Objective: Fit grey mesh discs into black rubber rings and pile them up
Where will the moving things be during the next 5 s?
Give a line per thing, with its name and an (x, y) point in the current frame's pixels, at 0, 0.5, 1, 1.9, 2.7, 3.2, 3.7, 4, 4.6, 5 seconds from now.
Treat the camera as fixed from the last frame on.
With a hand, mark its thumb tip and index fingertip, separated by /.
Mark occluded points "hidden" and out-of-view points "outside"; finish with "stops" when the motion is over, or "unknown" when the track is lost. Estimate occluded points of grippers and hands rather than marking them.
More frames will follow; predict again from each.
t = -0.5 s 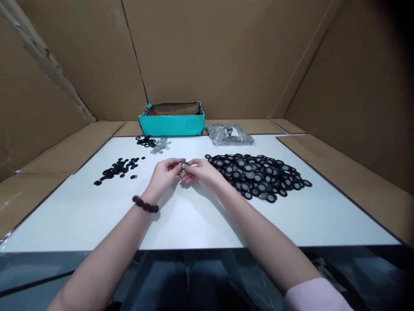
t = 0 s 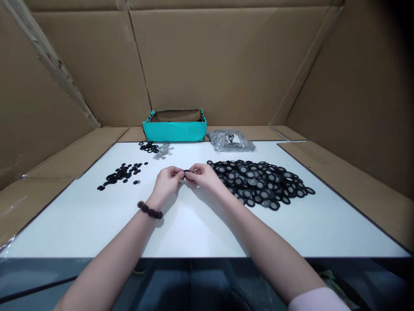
black rubber ring with grey mesh disc: (186, 173) (185, 169) (186, 167) (186, 165) (187, 164) (185, 164) stops
left hand: (186, 172)/(185, 174) (185, 168)/(186, 164) (187, 169)/(186, 165) (186, 168)/(187, 161) (186, 167)/(187, 159) (188, 168)/(184, 162) (188, 169)/(186, 165) (188, 168)/(186, 163) (188, 168)/(185, 167) (182, 166)/(182, 169)
right hand: (186, 174)/(189, 176) (186, 171)/(188, 167) (184, 171)/(187, 166) (186, 169)/(186, 162) (187, 164)/(187, 160) (186, 166)/(185, 163) (187, 168)/(188, 164) (188, 166)/(186, 161) (188, 167)/(189, 168) (186, 170)/(187, 172)

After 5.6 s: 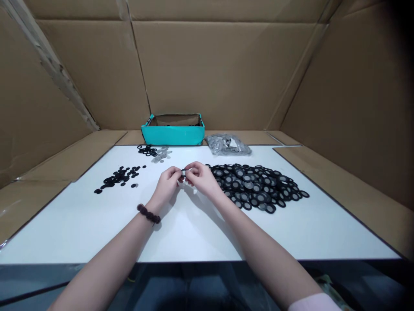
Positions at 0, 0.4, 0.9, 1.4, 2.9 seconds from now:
left hand: (182, 172)/(182, 178) (182, 170)/(182, 174) (182, 171)/(181, 176) (182, 169)/(182, 175) (139, 153)/(140, 152)
right hand: (186, 174)/(185, 171) (185, 173)/(186, 174) (186, 175)/(187, 176) (186, 174)/(183, 171) (213, 167)/(212, 168)

